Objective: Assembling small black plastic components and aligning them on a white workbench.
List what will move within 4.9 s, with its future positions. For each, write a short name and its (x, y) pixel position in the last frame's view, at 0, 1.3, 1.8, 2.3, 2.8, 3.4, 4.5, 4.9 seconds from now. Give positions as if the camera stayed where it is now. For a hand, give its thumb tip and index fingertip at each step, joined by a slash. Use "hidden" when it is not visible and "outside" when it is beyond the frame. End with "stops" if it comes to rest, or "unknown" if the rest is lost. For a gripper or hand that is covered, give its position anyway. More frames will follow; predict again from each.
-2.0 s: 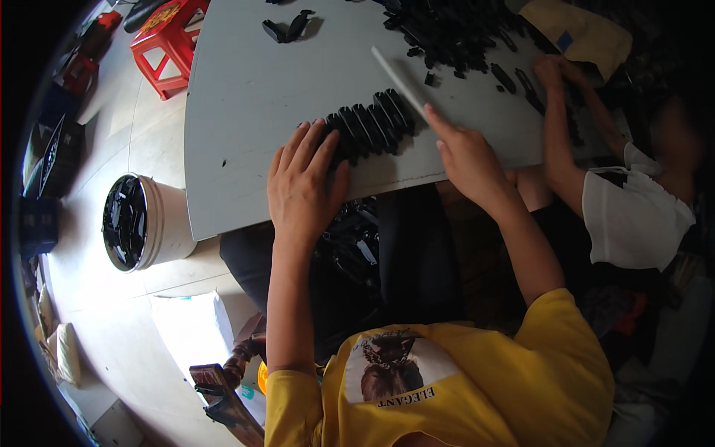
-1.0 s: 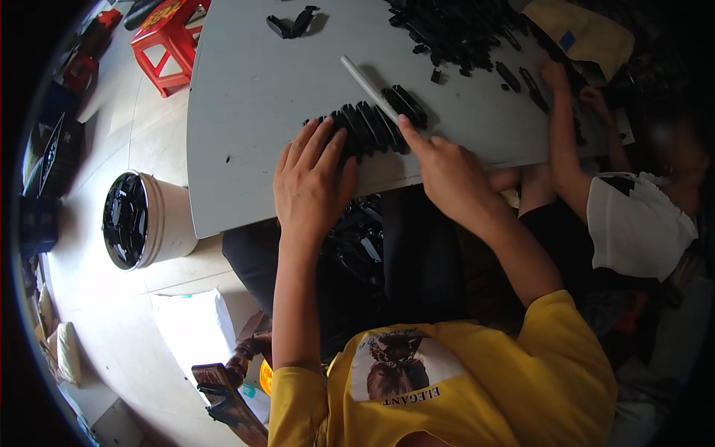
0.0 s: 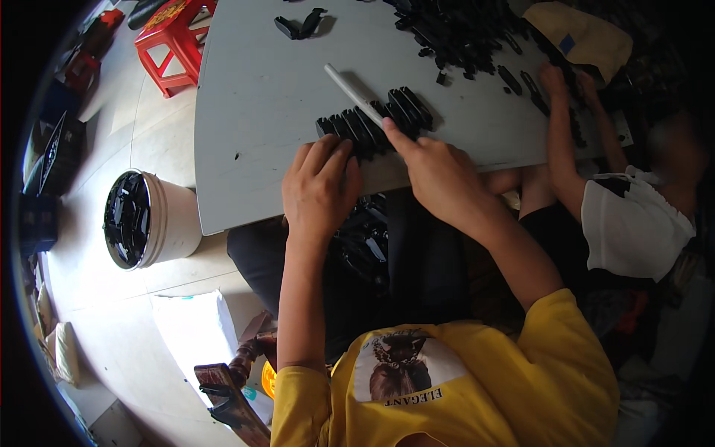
long light-gray stick: (356, 97) (311, 112) (428, 103) (424, 217) (420, 304) (441, 298) stops
oblong black plastic housing: (286, 27) (286, 27) (286, 27) (286, 27) (286, 27) hidden (376, 120) (374, 120)
left hand: (348, 160)/(347, 142) (340, 157)/(339, 156) (359, 148)/(338, 105) (322, 252)/(321, 220) (328, 155)/(334, 132) (308, 45)/(307, 28) (369, 139)/(365, 117) (369, 139)/(364, 121)
right hand: (415, 158)/(391, 119) (384, 163)/(345, 119) (474, 152)/(457, 120) (463, 236)/(457, 219) (450, 311)/(459, 300) (466, 135)/(466, 132) (392, 122)/(393, 115) (393, 128)/(392, 118)

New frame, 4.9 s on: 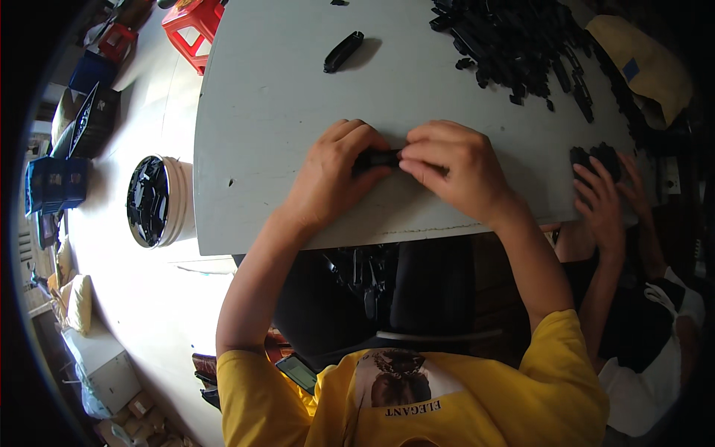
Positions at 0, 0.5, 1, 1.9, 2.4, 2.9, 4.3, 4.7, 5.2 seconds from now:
oblong black plastic housing: (343, 51) (343, 51) (358, 62) (388, 106) (386, 107) (390, 138) (397, 155) stops
oblong black plastic housing: outside outside outside outside outside outside (397, 105) (393, 109) (403, 128)
small black plastic clip: hidden hidden hidden (464, 73) (464, 73) (464, 73) (410, 103) hidden hidden
left hand: (383, 170)/(378, 149) (376, 168)/(372, 148) (341, 69)/(342, 52) (383, 118)/(389, 98) (382, 119)/(383, 100) (322, 15)/(330, 3) (395, 118)/(395, 101) (395, 125)/(396, 103) (404, 137)/(402, 123)
right hand: (411, 162)/(409, 152) (394, 145)/(394, 147) (484, 76)/(466, 68) (401, 108)/(404, 99) (403, 106)/(409, 98) (400, 135)/(410, 131) (415, 105)/(416, 96) (413, 106)/(414, 102) (467, 56)/(477, 58)

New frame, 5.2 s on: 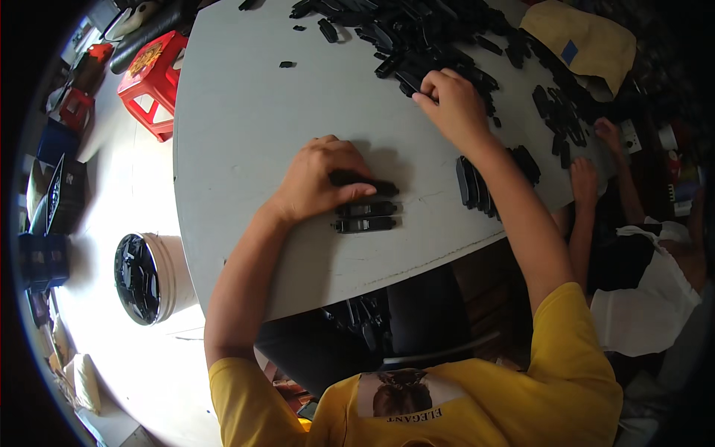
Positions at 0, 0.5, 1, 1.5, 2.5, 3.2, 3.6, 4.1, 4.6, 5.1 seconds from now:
oblong black plastic housing: (365, 184) (366, 199) stops
oblong black plastic housing: (414, 84) (368, 155) (361, 156) (361, 156) (363, 163) (370, 181) stops
oblong black plastic housing: hidden hidden hidden hidden hidden (349, 121) (357, 143) (355, 149) (352, 134) (360, 152)
small black plastic clip: hidden (403, 91) (395, 110) (375, 150) hidden hidden hidden hidden hidden hidden
small black plastic clip: hidden hidden hidden hidden hidden hidden (438, 112) (433, 125) (390, 125) hidden
left hand: (367, 191)/(363, 177) (346, 155)/(351, 130) (349, 166)/(351, 148) (351, 167)/(353, 150) (351, 173)/(354, 157) (327, 140)/(327, 128) (342, 157)/(344, 133) (340, 156)/(347, 139) (336, 149)/(339, 130) (348, 160)/(353, 145)
right hand: (410, 97)/(420, 95) (388, 151)/(388, 148) (403, 113)/(397, 102) (382, 157)/(381, 146) (378, 161)/(387, 156) (362, 118)/(353, 113) (447, 108)/(445, 102) (432, 123)/(434, 120) (390, 135)/(386, 123) (376, 142)/(377, 141)

